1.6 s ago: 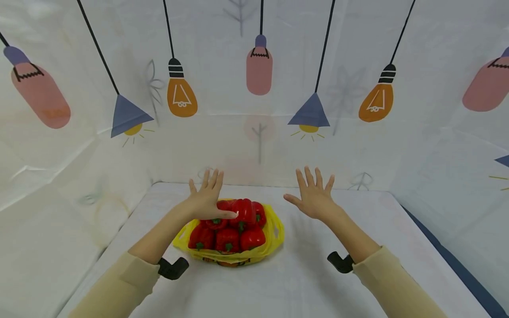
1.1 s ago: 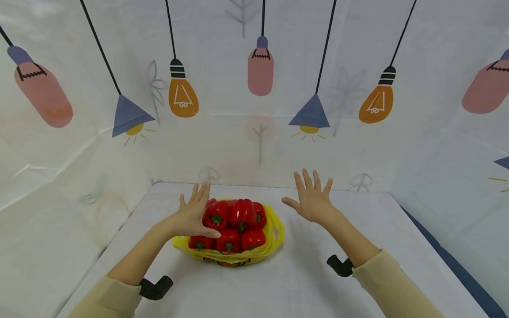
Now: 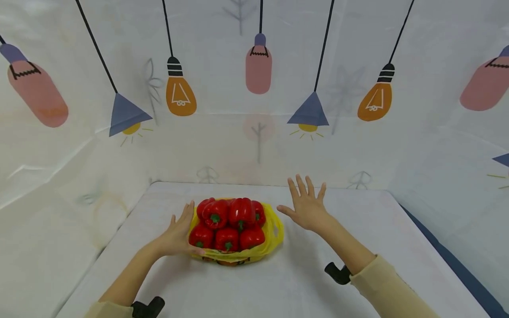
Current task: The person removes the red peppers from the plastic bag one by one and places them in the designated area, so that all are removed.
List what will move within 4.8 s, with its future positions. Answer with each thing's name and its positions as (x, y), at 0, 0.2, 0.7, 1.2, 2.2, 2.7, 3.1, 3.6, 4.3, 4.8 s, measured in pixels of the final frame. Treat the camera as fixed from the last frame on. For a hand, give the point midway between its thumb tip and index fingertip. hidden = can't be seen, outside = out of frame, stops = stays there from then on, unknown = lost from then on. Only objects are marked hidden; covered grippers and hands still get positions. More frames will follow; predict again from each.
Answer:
red bell pepper: (242, 213) (242, 213) (242, 213) (242, 213) (242, 213) (241, 211) (240, 211) (242, 210) (260, 211) (274, 204)
left hand: (197, 230) (195, 233) (194, 237) (196, 240) (198, 241) (196, 242) (196, 242) stops

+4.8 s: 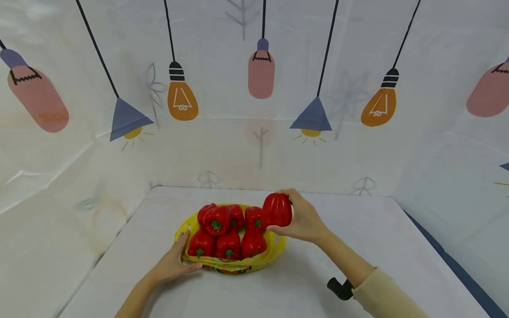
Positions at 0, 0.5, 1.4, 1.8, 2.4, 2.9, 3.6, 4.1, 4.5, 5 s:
red bell pepper: (277, 210) (295, 204) (321, 196) (317, 204) (311, 218) stops
right hand: (273, 213) (293, 207) (320, 199) (317, 207) (311, 217) (310, 215) (310, 204) (292, 206) (269, 207) (247, 223)

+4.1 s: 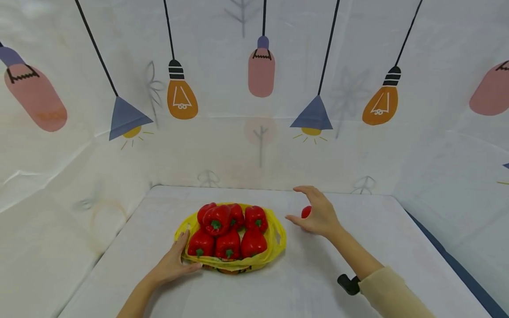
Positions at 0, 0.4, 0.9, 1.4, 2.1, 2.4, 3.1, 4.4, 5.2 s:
red bell pepper: (216, 220) (216, 220) (216, 220) (216, 220) (216, 220) (216, 220) (216, 220) (236, 207) (252, 205)
right hand: (292, 206) (269, 206) (247, 223) (231, 224) (212, 221) (214, 212) (216, 215) (232, 206) (249, 207)

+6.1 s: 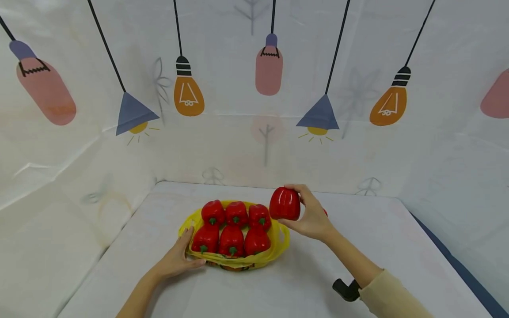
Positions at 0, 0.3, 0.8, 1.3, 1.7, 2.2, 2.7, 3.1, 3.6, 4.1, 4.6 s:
red bell pepper: (285, 204) (299, 204) (315, 207) (322, 225) (320, 238) (317, 238) (311, 238) stops
right hand: (283, 206) (298, 207) (315, 209) (321, 228) (320, 241) (315, 238) (311, 239) (312, 241) (314, 242) (316, 219) (306, 209)

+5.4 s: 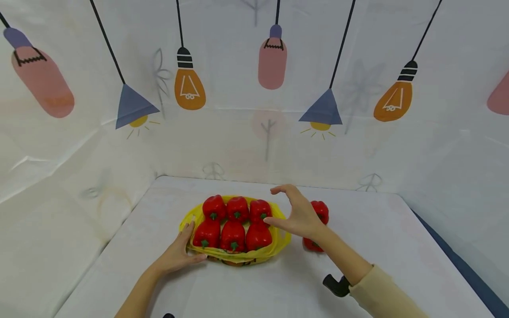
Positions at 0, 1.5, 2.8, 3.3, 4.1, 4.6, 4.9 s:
red bell pepper: (258, 236) (256, 235) (255, 236) (260, 221) (275, 216) (284, 214) (290, 214)
right hand: (269, 208) (249, 235) (249, 240) (256, 221) (272, 217) (282, 216) (288, 215)

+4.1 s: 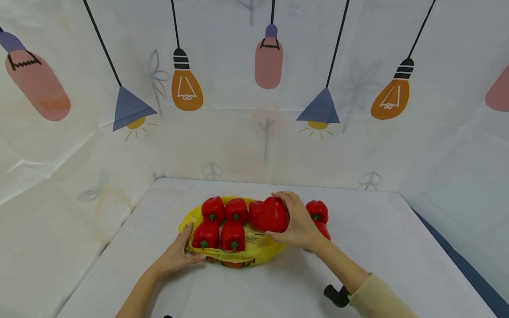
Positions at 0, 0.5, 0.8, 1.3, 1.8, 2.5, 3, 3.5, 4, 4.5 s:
red bell pepper: (273, 216) (282, 214) (288, 213) (303, 214) (315, 223) (324, 238) (324, 259) (316, 267) stops
right hand: (270, 216) (280, 215) (286, 215) (302, 215) (315, 224) (325, 242) (321, 262) (312, 268) (314, 265) (320, 240)

